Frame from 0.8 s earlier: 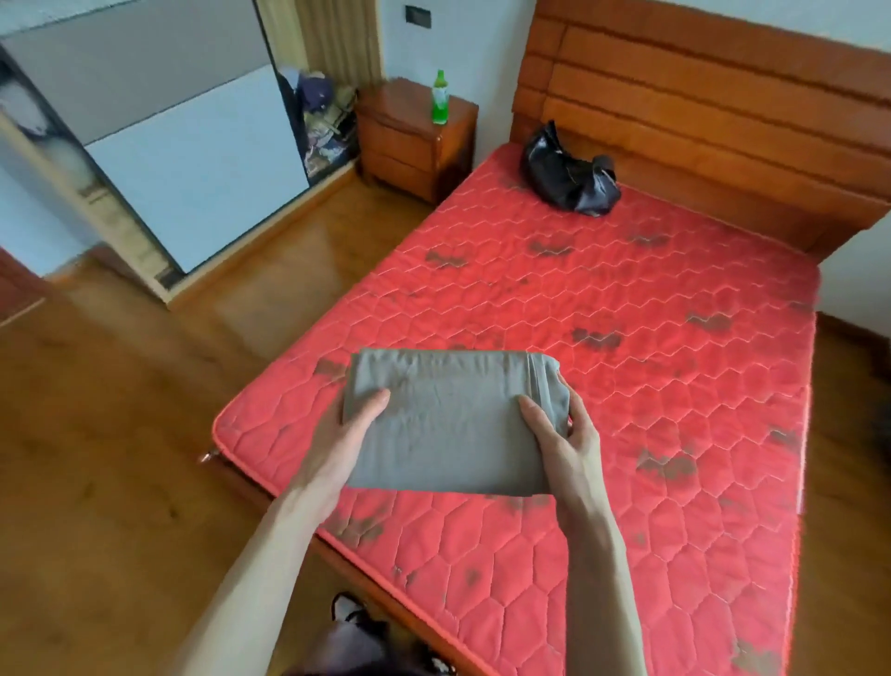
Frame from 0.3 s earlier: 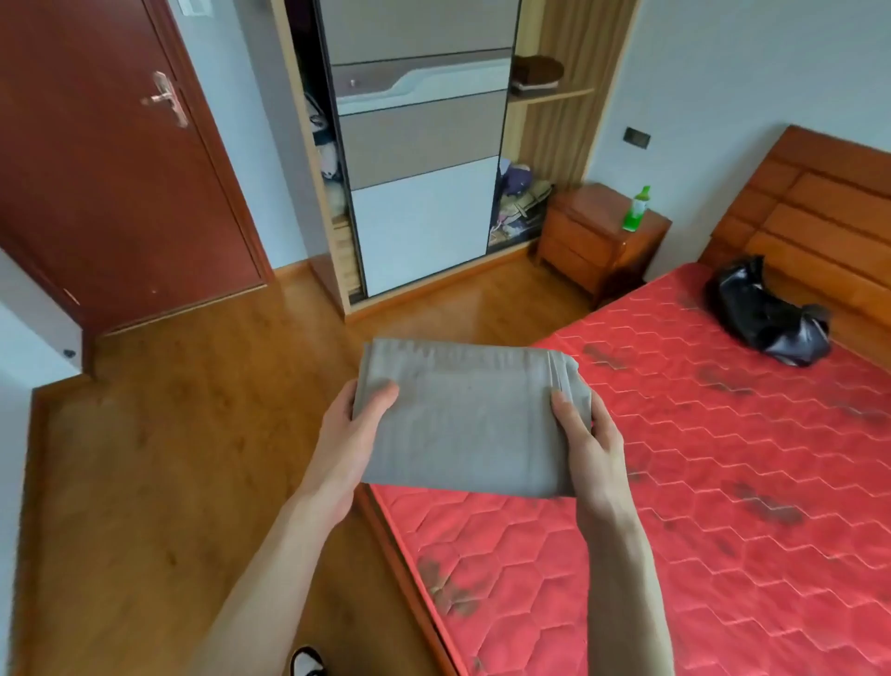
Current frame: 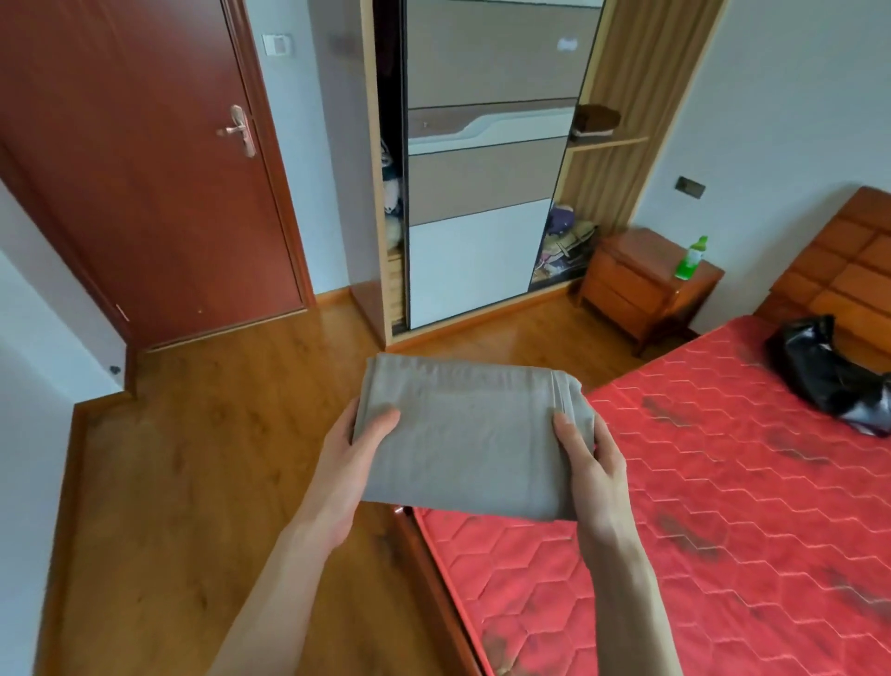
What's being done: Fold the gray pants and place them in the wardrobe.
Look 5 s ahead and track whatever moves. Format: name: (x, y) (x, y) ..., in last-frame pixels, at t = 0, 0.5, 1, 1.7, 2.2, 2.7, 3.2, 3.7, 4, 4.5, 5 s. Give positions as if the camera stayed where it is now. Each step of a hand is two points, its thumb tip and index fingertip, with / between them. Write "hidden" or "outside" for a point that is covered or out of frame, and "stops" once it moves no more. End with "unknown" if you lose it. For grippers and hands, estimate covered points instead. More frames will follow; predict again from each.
folded gray pants: (471, 436) (344, 329) (391, 235) (457, 171) (490, 159) (579, 145) (611, 134) (639, 114) (637, 105) (630, 94) (618, 78)
left hand: (401, 401)/(394, 389) (295, 313)/(294, 312) (356, 220)/(357, 226) (440, 156)/(444, 164) (474, 142)/(482, 152) (564, 133)/(566, 134) (598, 123)/(595, 127) (621, 104)/(621, 106) (618, 99)/(616, 100) (606, 96)/(598, 100) (595, 84)/(584, 85)
right hand: (561, 413)/(560, 395) (425, 314)/(431, 307) (447, 237)/(453, 239) (495, 172)/(511, 172) (521, 157)/(537, 159) (603, 142)/(623, 146) (635, 138)/(651, 138) (664, 115)/(678, 117) (661, 106)/(672, 110) (650, 92)/(653, 95) (627, 80)/(627, 80)

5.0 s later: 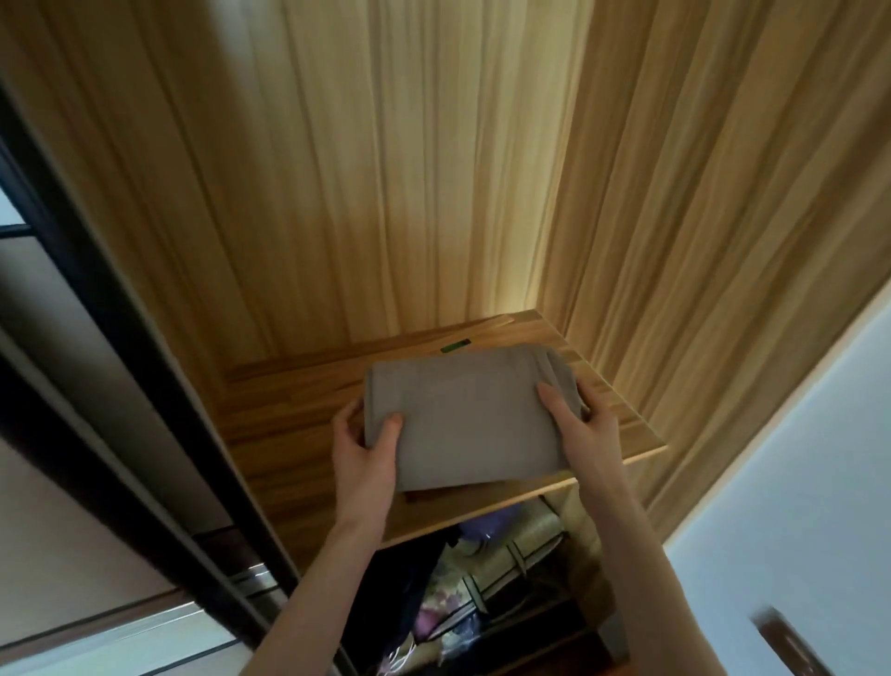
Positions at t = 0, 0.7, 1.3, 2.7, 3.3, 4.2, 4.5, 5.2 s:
folded gray pants: (471, 417) (469, 403) (467, 401) (350, 489) (350, 489) hidden hidden hidden
taupe and white sliding wardrobe door: (56, 537) (56, 537) (56, 537) outside outside outside (118, 445) (350, 399)
left hand: (395, 408)/(365, 395) (417, 408)/(379, 381) (460, 425)/(441, 396) (146, 526)/(14, 459) (259, 518)/(162, 429) (204, 512)/(144, 435) (295, 487)/(261, 409) (350, 465)/(296, 393)
right hand: (540, 386)/(549, 373) (530, 370)/(543, 353) (489, 401)/(490, 383) (166, 541)/(215, 446) (236, 572)/(279, 470) (303, 479)/(325, 397) (418, 445)/(446, 368) (462, 439)/(519, 360)

